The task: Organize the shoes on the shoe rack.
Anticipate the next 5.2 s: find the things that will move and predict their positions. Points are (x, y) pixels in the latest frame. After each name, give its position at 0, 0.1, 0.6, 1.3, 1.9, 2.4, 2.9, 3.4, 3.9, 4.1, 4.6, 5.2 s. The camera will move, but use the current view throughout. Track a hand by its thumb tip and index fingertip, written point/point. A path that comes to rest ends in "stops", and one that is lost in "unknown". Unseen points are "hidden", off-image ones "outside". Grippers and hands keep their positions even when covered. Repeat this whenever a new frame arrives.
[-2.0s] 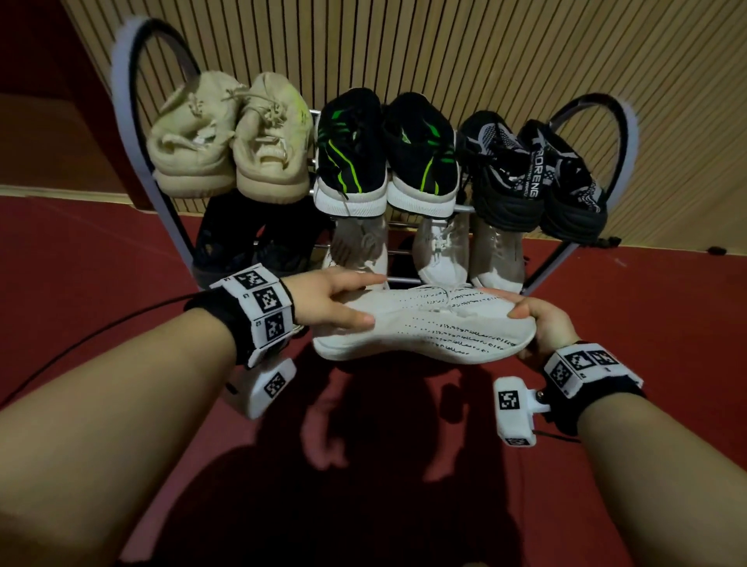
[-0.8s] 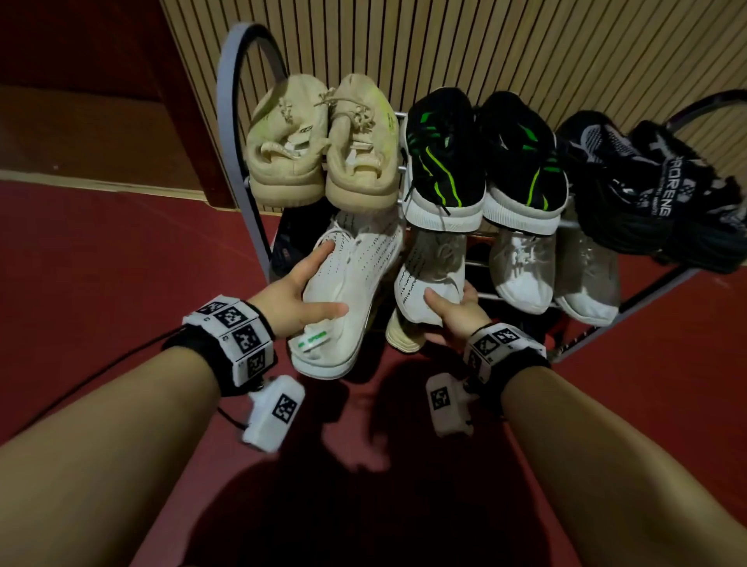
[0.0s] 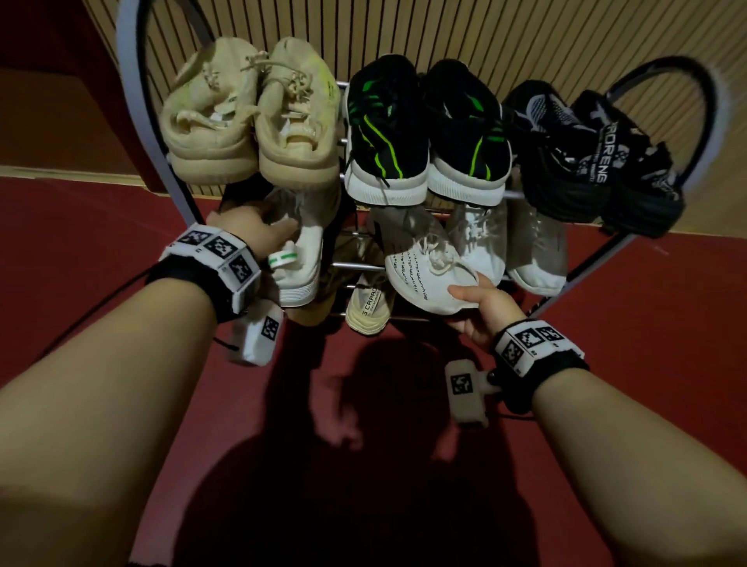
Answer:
white knit sneaker with green heel stripe: (423, 260) (435, 264) (475, 300) (500, 367) (461, 331) (448, 326) (436, 307) (411, 276) (415, 258) (416, 252) (421, 248) (425, 241)
left hand: (296, 220)/(273, 217) (287, 210)/(269, 220) (390, 270)/(384, 216) (402, 383)/(460, 304) (423, 372)/(431, 303) (429, 358)/(434, 291) (407, 370)/(423, 281) (418, 301)/(398, 239) (411, 257)/(394, 254) (414, 311)/(402, 260) (410, 298)/(402, 258) (426, 283)/(417, 270)
right hand: (446, 293)/(444, 266) (462, 296)/(456, 271) (519, 322)/(494, 293) (542, 352)/(504, 315) (533, 260)/(501, 278) (511, 277)/(510, 250) (488, 236)/(485, 235) (442, 261)/(455, 245) (401, 316)/(416, 274) (400, 308)/(423, 265) (402, 294)/(429, 257) (429, 280)/(436, 258)

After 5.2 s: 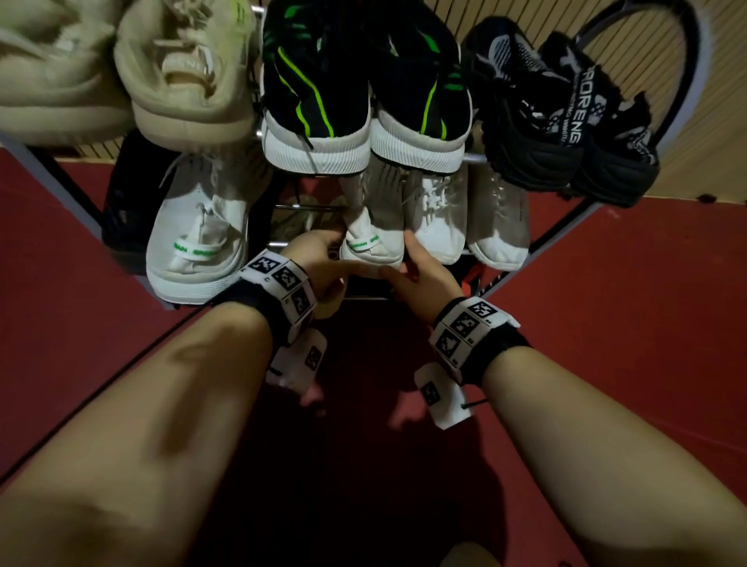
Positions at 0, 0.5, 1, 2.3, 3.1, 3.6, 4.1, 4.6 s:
white knit sneaker with green heel stripe: (202, 224) (202, 224) (202, 192) (285, 222) (298, 229) stops
white knit sneaker with green heel stripe: (373, 216) (371, 220) (352, 226) (352, 226) (352, 226) (352, 226) (352, 226) (359, 228)
left hand: (378, 265)/(368, 248) (366, 280)/(352, 231) (274, 262)/(264, 239) (280, 298)/(251, 207) (326, 307)/(288, 237) (323, 315)/(276, 230) (289, 312)/(263, 231) (334, 309)/(289, 219)
right hand: (382, 260)/(390, 233) (384, 257)/(411, 218) (300, 243)/(325, 211) (287, 289)/(306, 225) (314, 285)/(326, 229) (307, 294)/(327, 251) (304, 299)/(332, 245) (364, 282)/(389, 212)

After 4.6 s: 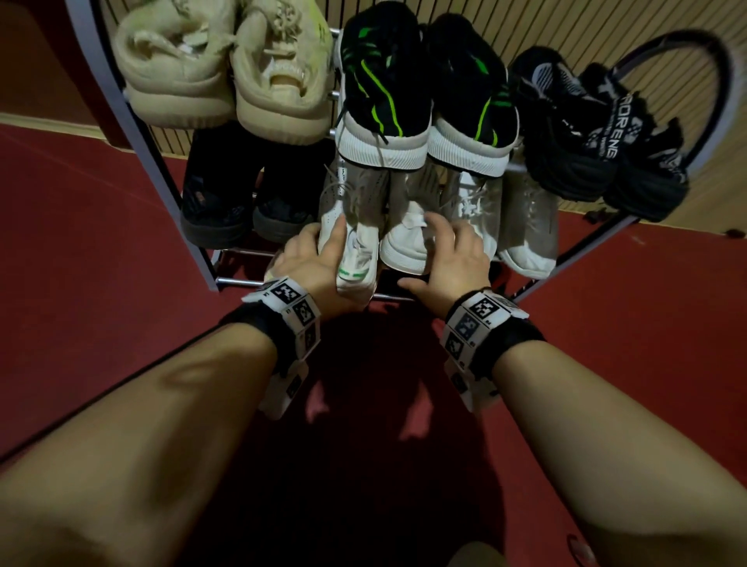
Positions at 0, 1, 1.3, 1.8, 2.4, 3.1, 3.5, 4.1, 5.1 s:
white knit sneaker with green heel stripe: (353, 224) (364, 202) (368, 203) (371, 209) (367, 208) (383, 202) stops
white knit sneaker with green heel stripe: (411, 220) (417, 212) (420, 210) (423, 213) (418, 208) (469, 217) stops
white sneaker with black heel lettering: (529, 228) (529, 228) (529, 228) (529, 228) (529, 228) (529, 228) (530, 231) (549, 233) (556, 328)
left hand: (374, 296)/(340, 212) (380, 262)/(369, 228) (380, 256)/(366, 232) (383, 263)/(361, 215) (380, 258)/(332, 188) (424, 249)/(382, 208) (455, 259)/(436, 197) (446, 262)/(431, 201) (491, 358)/(514, 260)
right hand: (402, 275)/(430, 213) (411, 270)/(412, 227) (405, 274)/(418, 231) (417, 268)/(428, 217) (412, 261)/(421, 214) (478, 258)/(519, 231) (526, 254)/(569, 267) (553, 267)/(563, 257) (674, 330)/(643, 319)

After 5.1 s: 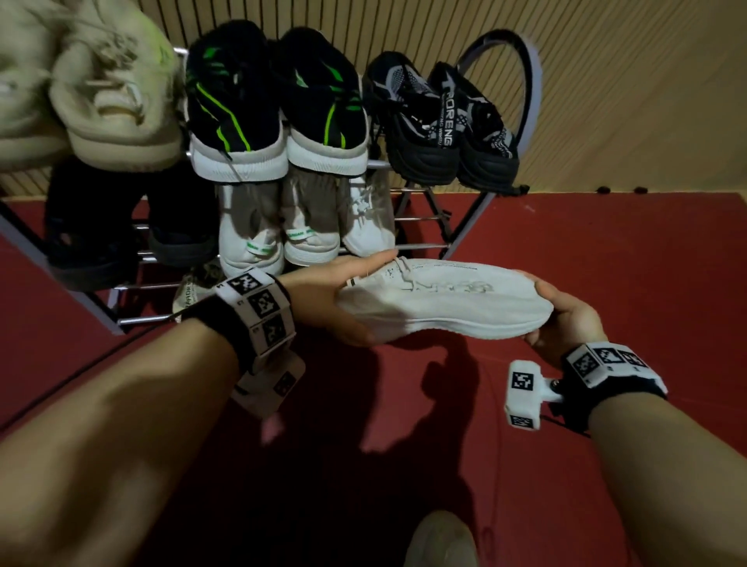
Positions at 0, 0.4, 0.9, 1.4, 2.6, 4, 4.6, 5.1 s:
white sneaker with black heel lettering: (444, 299) (380, 258) (267, 225) (296, 219) (301, 220) (299, 222) (299, 219) (320, 210)
white sneaker with black heel lettering: (366, 214) (366, 214) (366, 216) (422, 235) (390, 268) (349, 240) (355, 237) (394, 237)
left hand: (379, 338)/(394, 247) (340, 302)/(328, 223) (254, 255)/(208, 187) (300, 250)/(256, 233) (304, 253)/(258, 234) (294, 275)/(272, 212) (308, 267)/(260, 227) (338, 248)/(288, 220)
right hand: (536, 281)/(514, 277) (476, 217)/(451, 227) (367, 238)/(385, 238) (479, 249)/(454, 262) (444, 244)/(450, 238) (344, 265)/(408, 208) (333, 253)/(410, 202) (399, 237)/(417, 217)

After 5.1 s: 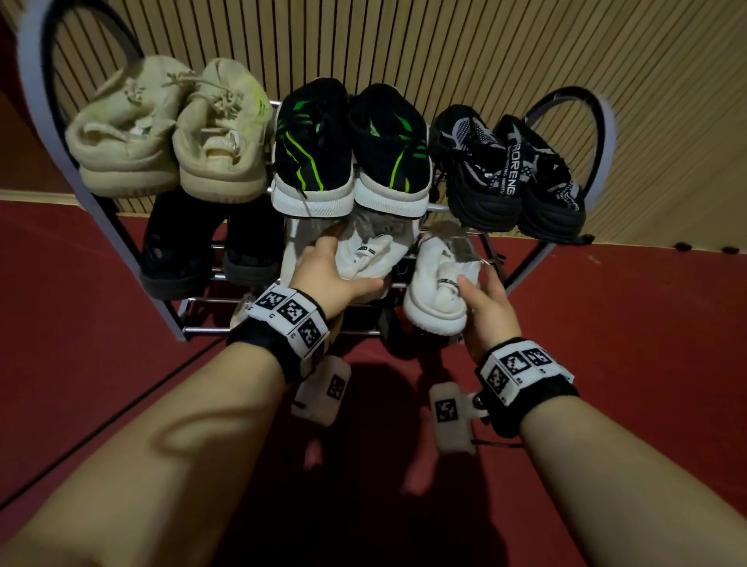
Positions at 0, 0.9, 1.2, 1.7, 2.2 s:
white sneaker with black heel lettering: (373, 246) (419, 270) (422, 267) (424, 264) (424, 261)
white sneaker with black heel lettering: (444, 278) (470, 287) (471, 284) (478, 279) (474, 271)
left hand: (387, 283)/(343, 252) (424, 307)/(406, 245) (424, 295)/(407, 245) (424, 298)/(416, 243) (421, 286)/(413, 242)
right hand: (448, 278)/(469, 259) (494, 284)/(498, 276) (476, 295)/(491, 280) (462, 314)/(501, 276) (460, 297)/(484, 275)

